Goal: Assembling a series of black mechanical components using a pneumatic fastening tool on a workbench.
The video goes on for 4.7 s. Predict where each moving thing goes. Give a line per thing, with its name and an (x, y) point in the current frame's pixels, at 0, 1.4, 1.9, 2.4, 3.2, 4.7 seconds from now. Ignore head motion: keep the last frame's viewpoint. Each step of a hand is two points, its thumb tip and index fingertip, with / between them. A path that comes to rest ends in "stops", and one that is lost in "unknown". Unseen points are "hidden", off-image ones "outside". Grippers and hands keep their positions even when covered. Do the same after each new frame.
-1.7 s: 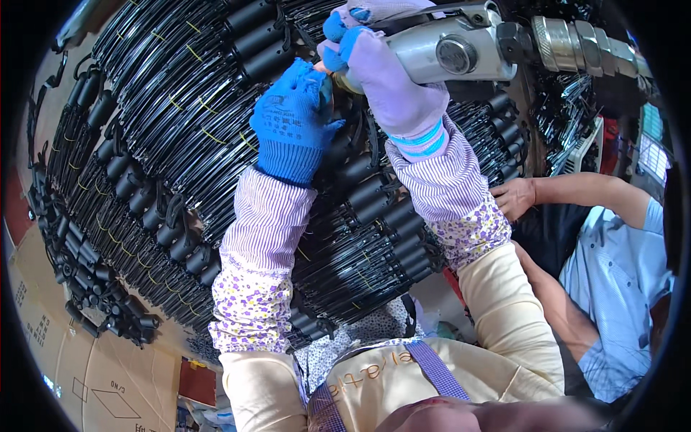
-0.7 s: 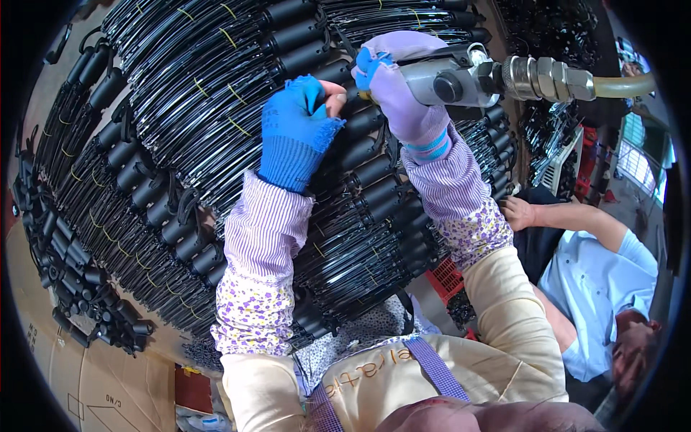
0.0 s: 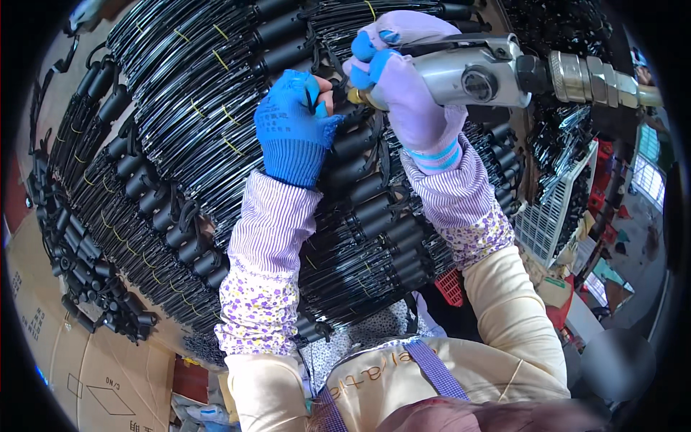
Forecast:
silver pneumatic screwdriver: (464, 79) (464, 70) (445, 81) (439, 84) (436, 94) (428, 43)
left hand: (331, 99)/(324, 94) (332, 108)/(330, 96) (334, 113)/(330, 104) (329, 117)/(324, 107) (333, 117)/(330, 103) (306, 87)/(302, 72)
right hand: (366, 72)/(365, 56) (366, 66)/(365, 49) (352, 79)/(352, 54) (347, 85)/(341, 66) (363, 95)/(356, 83) (318, 72)/(300, 58)

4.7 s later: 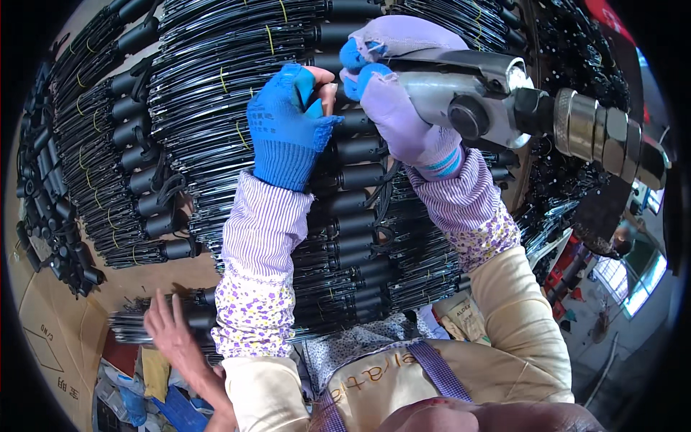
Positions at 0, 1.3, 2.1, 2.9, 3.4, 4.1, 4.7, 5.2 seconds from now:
silver pneumatic screwdriver: (459, 100) (503, 62) (460, 77) (463, 66) (446, 66) (460, 40) (441, 46) (435, 46)
left hand: (324, 96)/(327, 81) (330, 85)/(329, 71) (325, 82)/(324, 69) (341, 83)/(345, 62) (331, 84)/(335, 66) (341, 86)/(349, 42) (324, 61)/(336, 40) (329, 48)/(334, 38)
right hand: (345, 88)/(334, 67) (409, 38)/(417, 22) (355, 57)/(343, 44) (372, 42)/(356, 41) (372, 52)/(369, 19) (362, 22)/(358, 3) (355, 28)/(356, 6) (353, 30)/(343, 11)

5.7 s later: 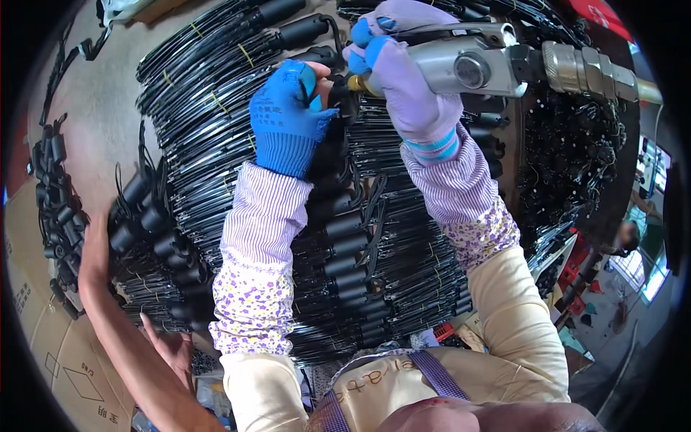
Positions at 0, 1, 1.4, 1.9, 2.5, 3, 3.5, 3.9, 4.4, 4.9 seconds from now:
silver pneumatic screwdriver: (459, 65) (434, 55) (420, 36) (425, 43) (463, 51) (451, 25) (430, 21) (419, 24) (427, 26) (420, 17)
left hand: (328, 97)/(328, 79) (319, 101)/(313, 75) (315, 93)/(313, 77) (322, 86)/(319, 64) (321, 82)/(320, 65) (327, 66)/(332, 49) (323, 79)/(323, 59) (327, 81)/(331, 59) (334, 76)/(338, 46) (335, 75)/(335, 45)
right hand: (380, 72)/(374, 50) (338, 48)/(335, 28) (332, 48)/(323, 28) (341, 50)/(340, 43) (360, 57)/(341, 30) (344, 20)/(340, 9) (334, 37)/(327, 12) (331, 38)/(321, 13) (343, 29)/(330, 9) (329, 30)/(321, 25)

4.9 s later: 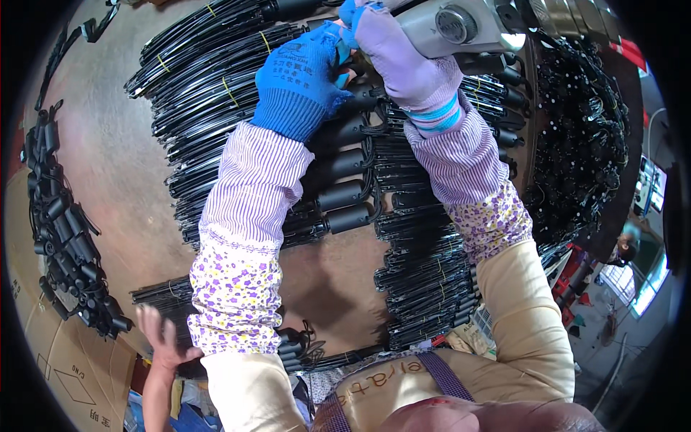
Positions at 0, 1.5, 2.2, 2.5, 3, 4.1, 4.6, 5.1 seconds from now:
silver pneumatic screwdriver: (445, 26) (250, 27) (269, 77) (300, 80) (353, 73) (387, 85) (442, 122) (462, 153)
black folded umbrella frame: hidden (210, 69) (316, 179) stops
bunch of black folded umbrella frames: (227, 121) (236, 172) (265, 185) (284, 233) stops
left hand: (344, 77)/(347, 46) (333, 159)/(319, 117) (328, 157)/(324, 137) (299, 164)/(289, 153) (221, 230)/(212, 226) (206, 234)/(199, 229) (197, 245)/(192, 242) (179, 244)/(175, 245)
right hand: (345, 30)/(338, 23) (272, 42)/(260, 16) (285, 83)/(276, 63) (315, 84)/(309, 66) (358, 82)/(353, 59) (365, 102)/(364, 79) (415, 129)/(415, 103) (444, 151)/(437, 113)

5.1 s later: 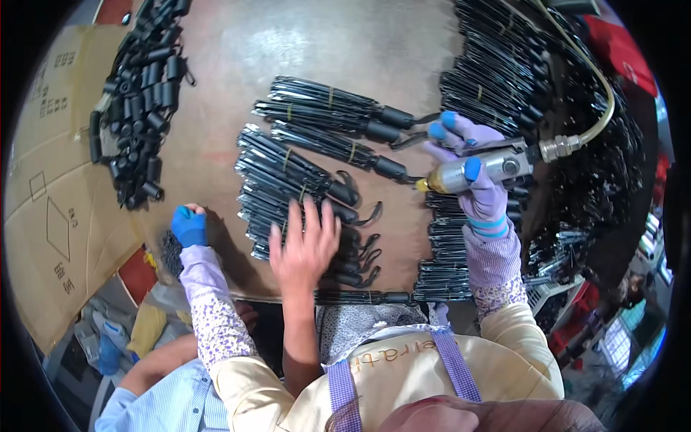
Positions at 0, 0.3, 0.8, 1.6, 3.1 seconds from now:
silver pneumatic screwdriver: (486, 170) (465, 169) (416, 182) (438, 182) (446, 195)
black folded umbrella frame: (340, 148) (340, 148) (281, 154) (299, 148) (300, 143)
left hand: (200, 207)/(196, 207) (301, 141)/(305, 128) (342, 186)/(342, 179) (361, 190)/(357, 181) (381, 163)/(381, 154)
right hand: (467, 163)/(467, 127) (429, 170)/(435, 141) (368, 173)/(374, 149) (387, 166)/(391, 146) (400, 165)/(398, 154)

